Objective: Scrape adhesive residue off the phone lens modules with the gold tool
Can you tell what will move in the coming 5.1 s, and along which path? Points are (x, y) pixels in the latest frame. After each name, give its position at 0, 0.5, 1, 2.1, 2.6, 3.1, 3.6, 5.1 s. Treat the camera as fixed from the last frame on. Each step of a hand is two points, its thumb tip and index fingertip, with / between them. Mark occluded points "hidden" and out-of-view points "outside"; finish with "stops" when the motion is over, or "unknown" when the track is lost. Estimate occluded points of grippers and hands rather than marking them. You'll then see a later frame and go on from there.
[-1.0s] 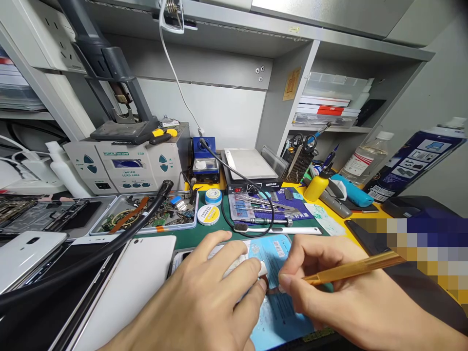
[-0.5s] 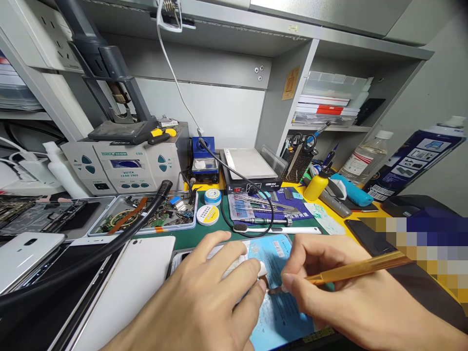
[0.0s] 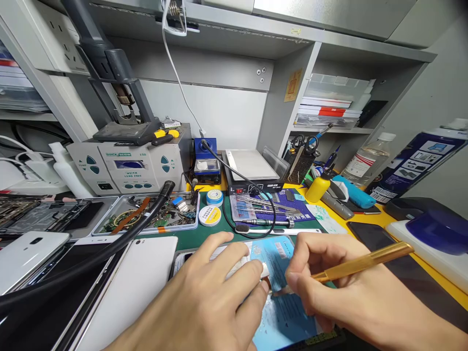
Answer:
gold-handled scraper knife: (347, 268) (346, 276) (352, 280) (351, 275) (333, 233) (322, 244) (317, 222) hidden
left hand: (249, 298)/(269, 291) (255, 306)/(270, 292) (253, 314)/(265, 293) (256, 308)/(265, 286) (242, 304)/(265, 295) (285, 306)/(288, 298) (313, 273)/(278, 292) unknown
right hand: (283, 286)/(303, 291) (279, 285)/(302, 300) (283, 285)/(303, 305) (285, 280)/(313, 289) (287, 219)/(290, 255) (286, 220)/(289, 259) (290, 234)/(278, 239) unknown

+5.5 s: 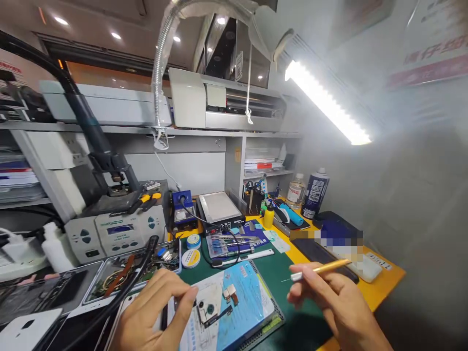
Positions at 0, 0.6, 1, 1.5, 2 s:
gold-handled scraper knife: (322, 270) (224, 253) (226, 258) (242, 231) (239, 250)
right hand: (300, 270)/(288, 275) (210, 267)/(206, 272) (210, 270)/(205, 270) (228, 234)/(235, 245) (221, 264)/(230, 279)

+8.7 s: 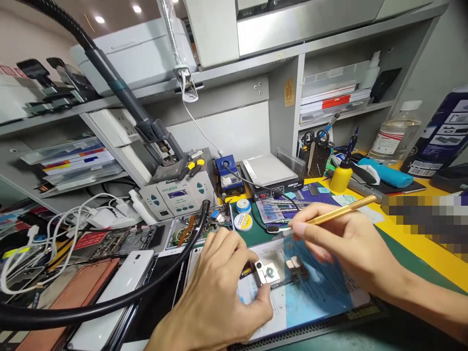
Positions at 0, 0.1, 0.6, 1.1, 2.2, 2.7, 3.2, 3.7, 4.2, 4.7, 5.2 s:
gold-handled scraper knife: (333, 214) (339, 204) (334, 204) (328, 205) (324, 209) (325, 209) (326, 209) (328, 207) (330, 208) (331, 202) (326, 204)
large silver lens module with flex cables: (270, 272) (266, 265) (231, 236) (234, 236) (274, 274) stops
small black lens module: (246, 270) (246, 270) (246, 270) (246, 270) (246, 270) (246, 270) (244, 263) (243, 260) (196, 228) (227, 248) (244, 264)
left hand: (258, 280)/(260, 266) (254, 276)/(257, 259) (218, 239)/(244, 255) (222, 237)/(244, 250) (264, 287)/(265, 268) (238, 268)/(237, 253) (235, 269)/(233, 262) (233, 269)/(233, 259) (185, 227)/(201, 245) (225, 255)/(224, 252) (232, 273)/(234, 261)
right hand: (292, 223)/(297, 236) (298, 208)/(302, 224) (298, 210)/(326, 243) (294, 212)/(321, 242) (294, 214)/(309, 238) (298, 216)/(300, 231) (296, 215)/(299, 232) (296, 214)/(299, 230) (297, 216)/(317, 244) (300, 210)/(312, 232) (295, 210)/(296, 221)

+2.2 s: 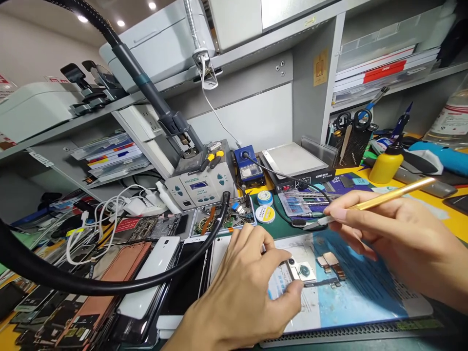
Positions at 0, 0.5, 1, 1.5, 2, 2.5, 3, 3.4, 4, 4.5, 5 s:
gold-handled scraper knife: (373, 202) (375, 201) (376, 201) (380, 200) (378, 201) (384, 194) (377, 196) (361, 205) (349, 231) (365, 216) (353, 228)
small black lens module: (272, 260) (272, 260) (270, 257) (269, 253) (222, 218) (254, 239) (270, 258) (269, 258) (277, 258) stops
left hand: (294, 282)/(294, 263) (264, 261)/(262, 245) (260, 261)/(258, 254) (259, 261)/(258, 251) (213, 216)/(227, 235) (253, 246)/(249, 244) (257, 265)/(259, 253) (260, 267)/(267, 253) (266, 292)/(290, 284) (283, 293)/(292, 290) (282, 288)/(294, 290)
right hand: (331, 207)/(350, 234) (336, 210)/(338, 226) (335, 208)/(337, 228) (335, 207)/(337, 225) (333, 210)/(358, 243) (339, 202)/(354, 228) (334, 202)/(334, 215) (327, 219)/(336, 231) (311, 257)/(319, 259) (329, 234)/(343, 243) (317, 244)/(331, 254)

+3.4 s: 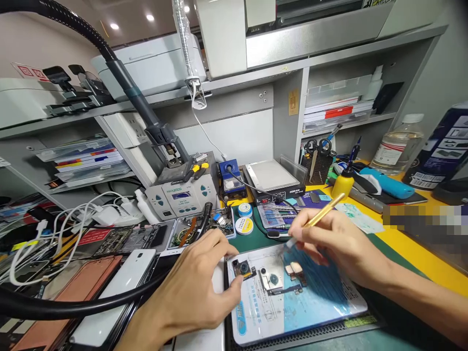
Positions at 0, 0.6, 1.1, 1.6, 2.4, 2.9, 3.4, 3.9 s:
gold-handled scraper knife: (316, 218) (307, 241) (319, 228) (311, 238) (313, 239) (320, 232) (319, 241) (319, 245)
left hand: (234, 277)/(241, 263) (239, 302)/(260, 292) (253, 300)/(261, 297) (253, 296)/(263, 298) (252, 296)/(265, 293) (258, 293)/(271, 301) (265, 313)/(275, 305) (240, 293)/(256, 310)
right hand: (291, 230)/(298, 241) (277, 265)/(284, 266) (293, 243)/(303, 251) (284, 253)/(295, 261) (284, 254)/(296, 263) (294, 253)/(304, 257) (301, 268)/(314, 271) (301, 269)/(311, 275)

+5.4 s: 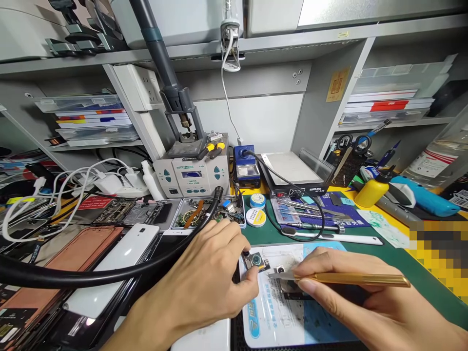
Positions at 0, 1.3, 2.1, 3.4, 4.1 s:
gold-handled scraper knife: (344, 279) (357, 243) (395, 210) (380, 183) (408, 200)
small black lens module: (257, 260) (256, 259) (254, 249) (293, 258) (293, 257)
left hand: (249, 263)/(248, 259) (247, 262)/(247, 258) (250, 253)/(249, 247) (294, 258)/(292, 249) (272, 234)/(274, 232)
right hand: (301, 283)/(291, 283) (312, 247)/(312, 260) (354, 205)/(340, 227) (348, 180)/(337, 182) (383, 213)/(376, 210)

